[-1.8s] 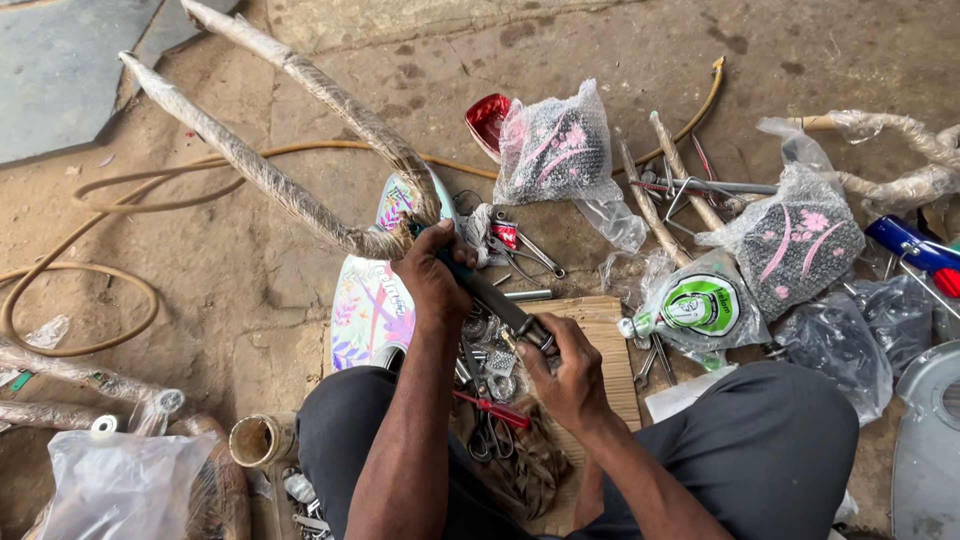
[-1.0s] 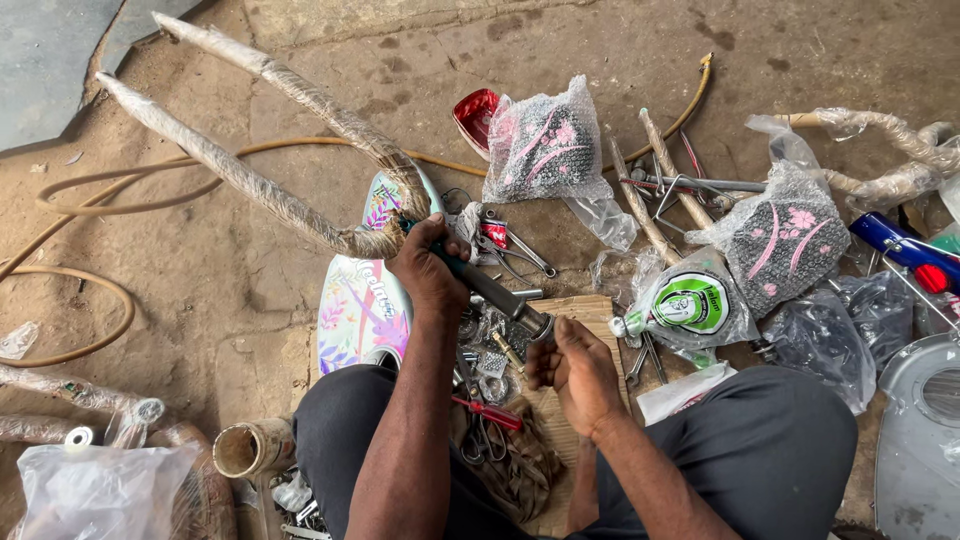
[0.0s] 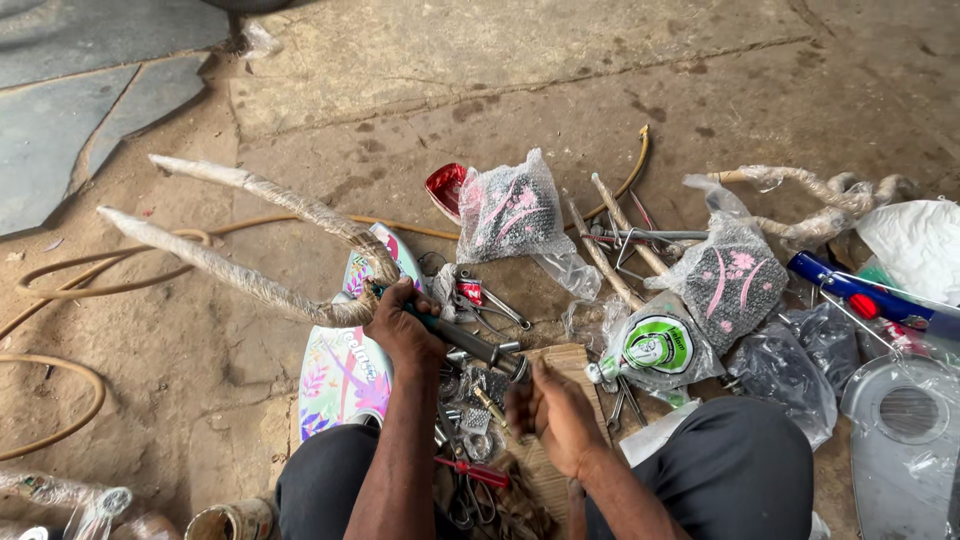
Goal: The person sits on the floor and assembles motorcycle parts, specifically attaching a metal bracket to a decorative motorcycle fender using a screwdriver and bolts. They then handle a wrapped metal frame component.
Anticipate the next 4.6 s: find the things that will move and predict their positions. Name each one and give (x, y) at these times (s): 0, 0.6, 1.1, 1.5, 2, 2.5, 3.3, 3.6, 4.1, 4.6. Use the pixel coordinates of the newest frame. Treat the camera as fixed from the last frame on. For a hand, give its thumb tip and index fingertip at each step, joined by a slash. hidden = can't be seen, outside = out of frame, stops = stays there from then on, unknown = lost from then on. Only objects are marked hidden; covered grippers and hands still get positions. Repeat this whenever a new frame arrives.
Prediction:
wrapped bicycle fork with teal stem: (372, 297) (376, 288) (372, 289) (372, 292) (362, 299) (366, 298) (348, 296) (354, 297) (361, 319) (392, 351)
silver threaded headset ring: (519, 369) (522, 374) (524, 369) (520, 373) (518, 372) (516, 375) (507, 374) (508, 378) (520, 369) (501, 358)
left hand: (403, 283)/(407, 288) (411, 278)/(413, 282) (401, 279)/(408, 281) (407, 279)/(411, 280) (394, 279)/(398, 288) (398, 281)/(404, 285) (384, 284)/(389, 288) (390, 283)/(396, 291) (425, 317)/(422, 303) (451, 343)/(451, 345)
right hand: (536, 367)/(519, 376) (531, 390)/(531, 368) (540, 378)/(533, 368) (536, 376)/(524, 378) (532, 383)/(528, 365) (536, 371)/(521, 371) (512, 386)/(508, 362) (507, 387)/(509, 365) (515, 383)/(513, 357) (494, 368)/(504, 350)

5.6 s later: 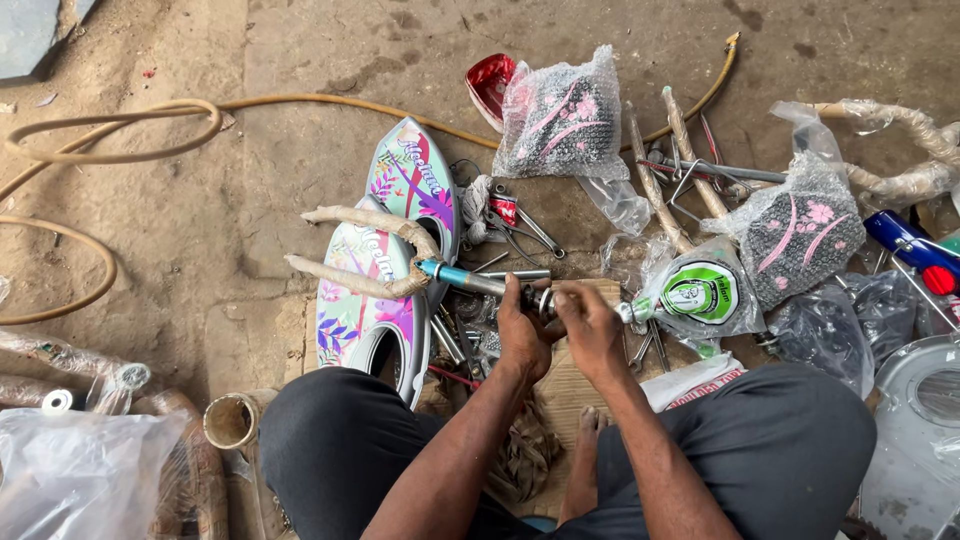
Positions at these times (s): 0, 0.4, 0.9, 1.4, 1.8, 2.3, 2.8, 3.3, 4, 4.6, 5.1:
left hand: (505, 279)/(545, 285) (501, 274)/(547, 280) (515, 279)/(545, 294) (516, 281)/(538, 291) (516, 284)/(540, 299) stops
right hand: (557, 311)/(554, 300) (557, 314)/(551, 304) (533, 305)/(538, 291) (538, 310)/(550, 286) (541, 303)/(542, 298) (534, 320)/(531, 299) (542, 308)/(539, 299) (546, 319)/(541, 293) (549, 304)/(546, 302) (538, 310)/(546, 290) (539, 313)/(540, 294)

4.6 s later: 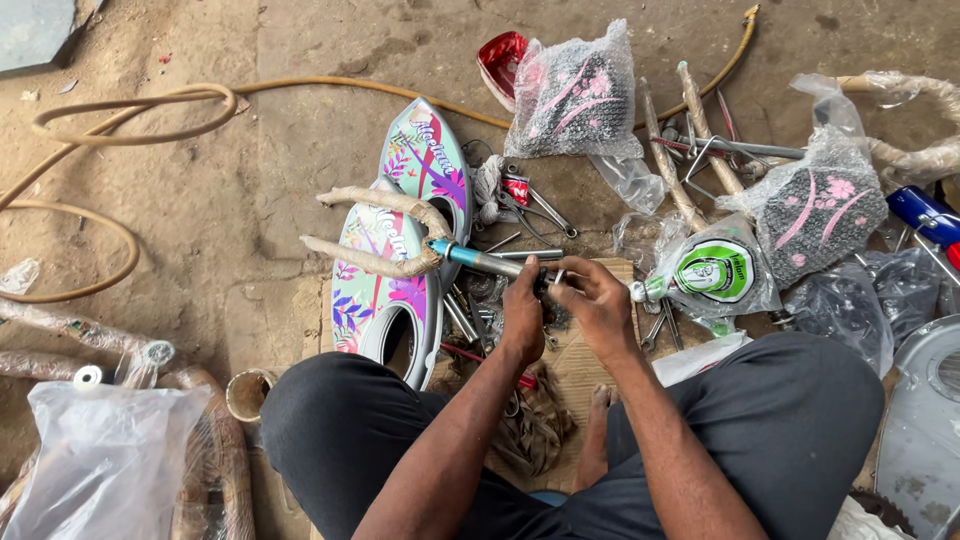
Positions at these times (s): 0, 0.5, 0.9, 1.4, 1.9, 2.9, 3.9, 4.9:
left hand: (530, 260)/(553, 277) (529, 264)/(551, 283) (530, 263)/(552, 281) (530, 262)/(551, 280) (527, 259)/(549, 275) (515, 253)/(538, 260) (517, 252)/(547, 261) (520, 256)/(546, 266)

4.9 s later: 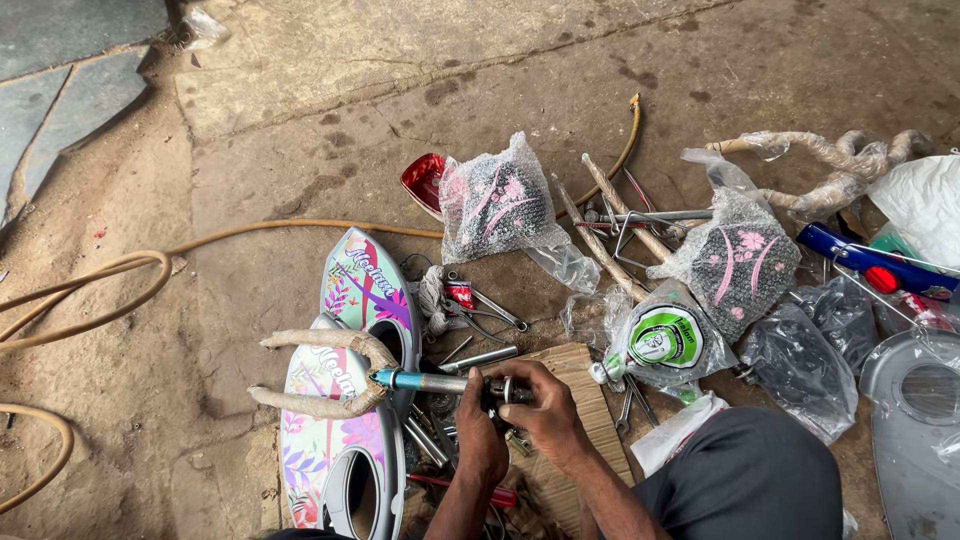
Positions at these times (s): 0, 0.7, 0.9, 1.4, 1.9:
silver threaded headset ring: (507, 390) (506, 387) (509, 392) (511, 389) (550, 369)
right hand: (505, 405)/(505, 370) (503, 378)/(498, 376) (503, 383)/(505, 381) (483, 400)/(490, 377) (536, 388)/(534, 362)

